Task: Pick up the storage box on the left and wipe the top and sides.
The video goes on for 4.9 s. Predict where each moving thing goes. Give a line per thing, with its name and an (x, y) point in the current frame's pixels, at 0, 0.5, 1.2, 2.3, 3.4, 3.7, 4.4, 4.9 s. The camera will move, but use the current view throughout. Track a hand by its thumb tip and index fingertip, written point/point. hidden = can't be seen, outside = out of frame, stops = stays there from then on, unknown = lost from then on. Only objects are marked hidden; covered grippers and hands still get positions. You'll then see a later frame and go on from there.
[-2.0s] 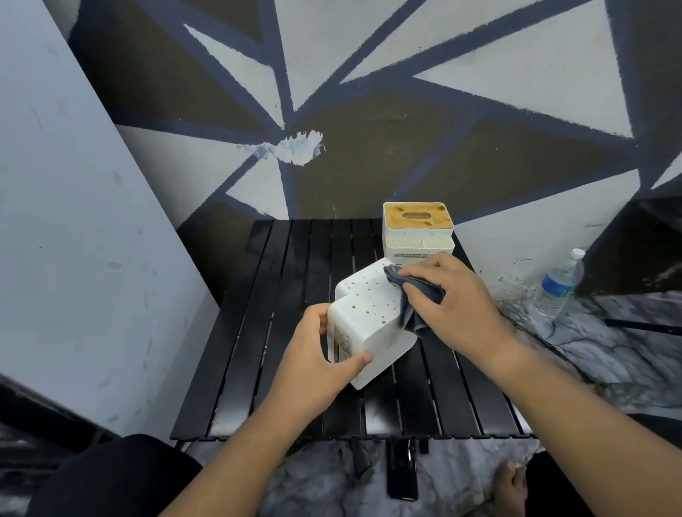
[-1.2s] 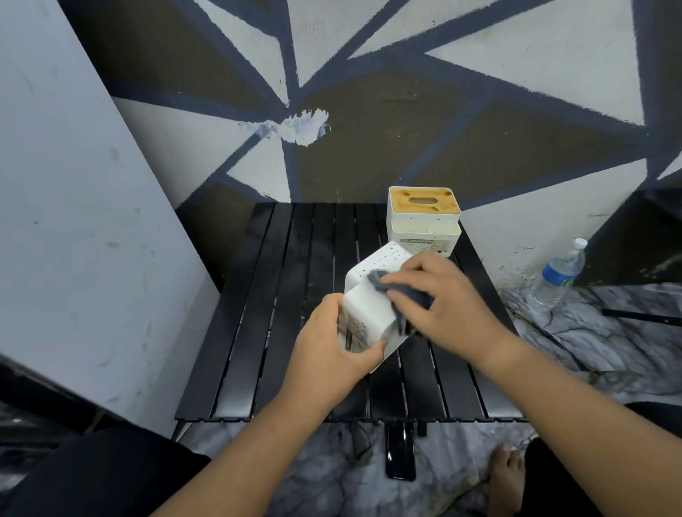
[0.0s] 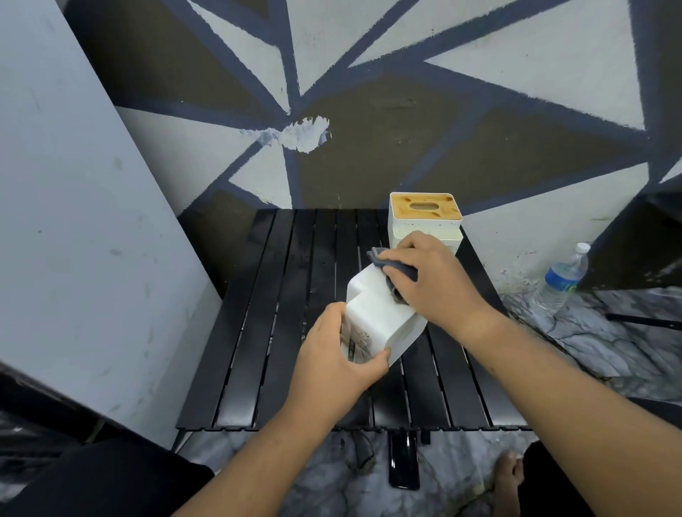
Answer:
dark blue-grey cloth: (395, 272) (375, 294) (388, 291) (424, 295) (371, 319) (380, 318) (374, 299) (381, 310)
left hand: (388, 352)/(359, 325) (388, 351)/(360, 322) (385, 352)/(358, 322) (379, 350)/(352, 319) (380, 344)/(356, 314) (379, 341)/(344, 306) stops
right hand: (387, 267)/(377, 252) (369, 296)/(356, 286) (380, 291)/(368, 280) (419, 294)/(411, 280) (368, 319)/(352, 315) (376, 319)/(357, 312) (368, 302)/(350, 296) (377, 311)/(360, 304)

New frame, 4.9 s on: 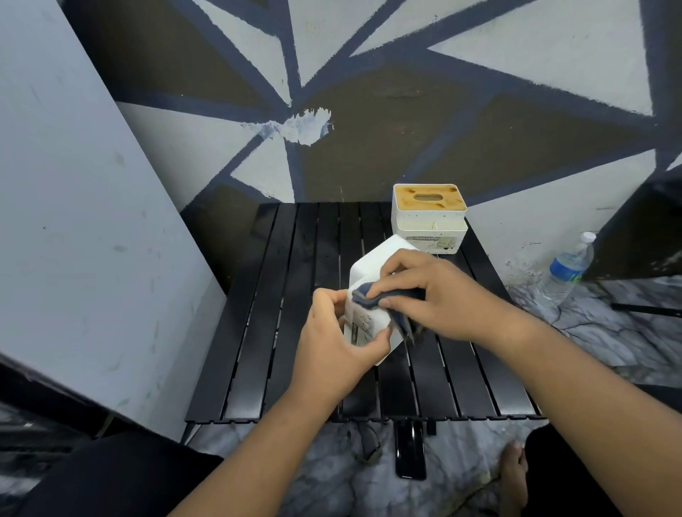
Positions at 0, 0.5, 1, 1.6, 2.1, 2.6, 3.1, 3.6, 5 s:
dark blue-grey cloth: (388, 301) (401, 286) (401, 304) (429, 270) (396, 278) (391, 255) (379, 270) (402, 254) (409, 272)
right hand: (384, 302)/(367, 295) (394, 286)/(379, 277) (396, 308)/(379, 299) (422, 266)/(413, 255) (383, 274)/(368, 268) (379, 249)/(368, 241) (370, 267)/(355, 260) (395, 248)/(385, 238) (404, 266)/(392, 255)

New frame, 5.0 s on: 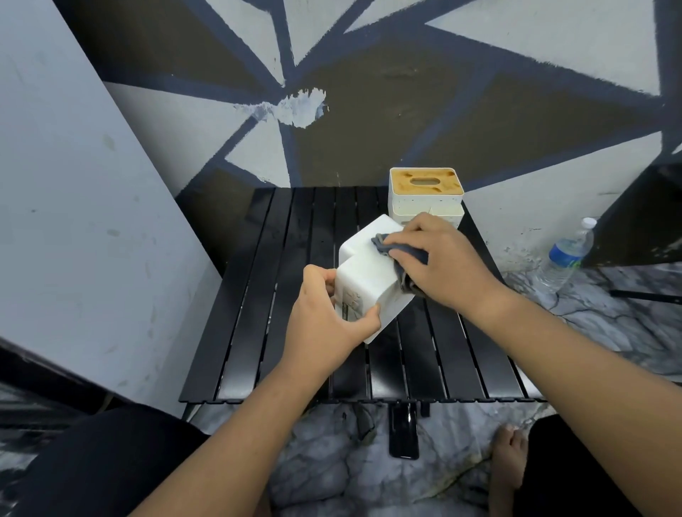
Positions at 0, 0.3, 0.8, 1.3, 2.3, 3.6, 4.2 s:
dark blue-grey cloth: (400, 256) (377, 260) (382, 259) (426, 251) (433, 288) (404, 316) (407, 302)
left hand: (380, 310)/(338, 279) (381, 308)/(339, 279) (381, 309)/(339, 279) (378, 308)/(338, 277) (384, 238)/(391, 227) (389, 235)/(404, 228) (395, 239)/(406, 228)
right hand: (394, 251)/(382, 239) (369, 254)/(355, 247) (372, 251)/(355, 249) (416, 243)/(401, 236) (442, 265)/(442, 255) (406, 294)/(409, 287) (411, 280)/(413, 273)

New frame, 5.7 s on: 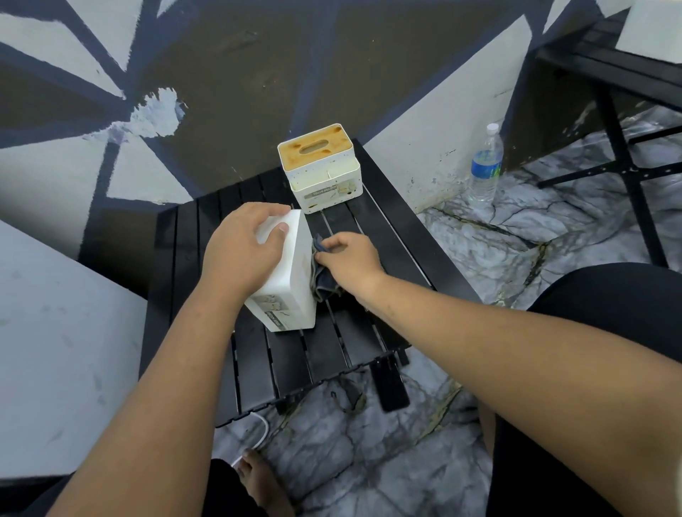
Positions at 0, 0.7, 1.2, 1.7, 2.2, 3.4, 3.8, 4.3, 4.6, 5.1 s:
white plastic storage box: (285, 273) (285, 274) (285, 274) (284, 274) (283, 275) (278, 274) (282, 273) (282, 295) (276, 291) (282, 283)
dark blue-grey cloth: (324, 273) (323, 275) (323, 281) (325, 283) (323, 288) (306, 307) (318, 317) (379, 271) (376, 275) (363, 265)
left hand: (277, 224)/(288, 207) (276, 224)/(286, 208) (275, 223)/(284, 207) (276, 223)/(284, 208) (277, 221)/(284, 207) (276, 221)/(284, 208) (276, 221)/(283, 207) (284, 243)/(295, 222) (291, 238)/(285, 231) (301, 236)/(283, 205)
right hand: (316, 256)/(318, 252) (313, 248)/(316, 242) (317, 258)/(320, 255) (319, 257)/(320, 254) (312, 262)/(314, 255) (303, 270)/(302, 267) (311, 281)/(312, 276) (366, 247)/(366, 246) (364, 249)/(363, 244) (355, 238)/(353, 231)

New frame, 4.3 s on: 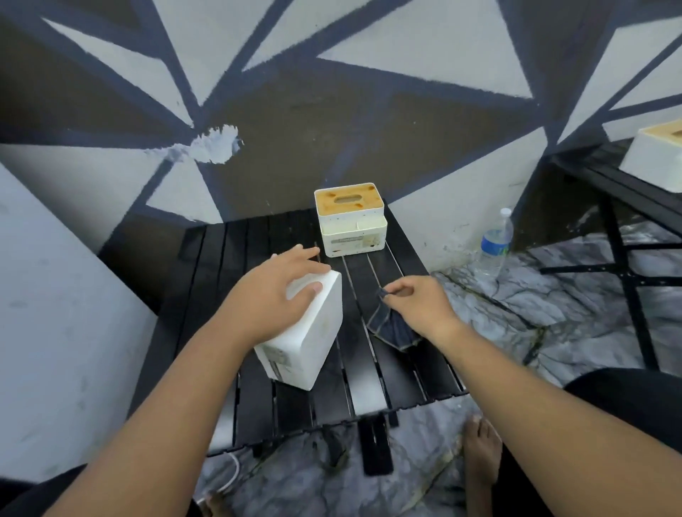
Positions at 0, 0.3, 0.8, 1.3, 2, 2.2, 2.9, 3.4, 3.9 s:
white plastic storage box: (304, 330) (300, 326) (308, 319) (299, 308) (295, 313) (297, 312) (298, 316) (293, 321) (294, 322)
dark blue-grey cloth: (392, 324) (391, 327) (381, 315) (372, 292) (327, 306) (345, 274) (319, 276) (305, 314) (302, 314)
left hand: (316, 282)/(329, 265) (326, 279)/(318, 271) (335, 279)/(323, 248) (293, 328)/(252, 253) (294, 341)/(255, 282) (298, 342)/(257, 288) (305, 343)/(261, 293) stops
right hand: (383, 298)/(384, 298) (383, 300)/(383, 296) (377, 289)/(377, 282) (369, 259)/(363, 249) (310, 300)/(299, 289) (328, 261)/(319, 255) (294, 261)/(284, 257) (279, 312)/(265, 316) (275, 316)/(261, 320)

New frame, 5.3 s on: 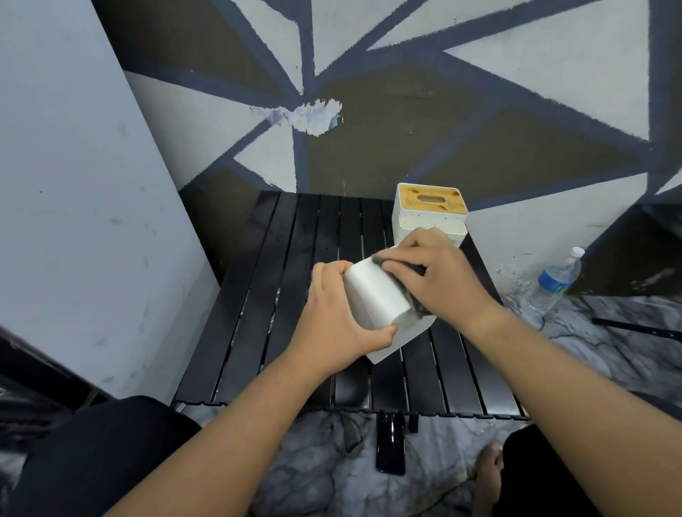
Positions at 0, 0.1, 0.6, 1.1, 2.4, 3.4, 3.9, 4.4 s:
dark blue-grey cloth: (409, 277) (424, 265) (409, 268) (404, 292) (407, 303) (420, 282) (404, 301) (425, 279)
right hand: (389, 262)/(376, 254) (406, 246)/(396, 238) (390, 256)/(380, 249) (381, 284)/(368, 273) (371, 289)/(355, 289) (395, 265)/(396, 268) (374, 288)/(374, 286) (399, 250)/(397, 251)

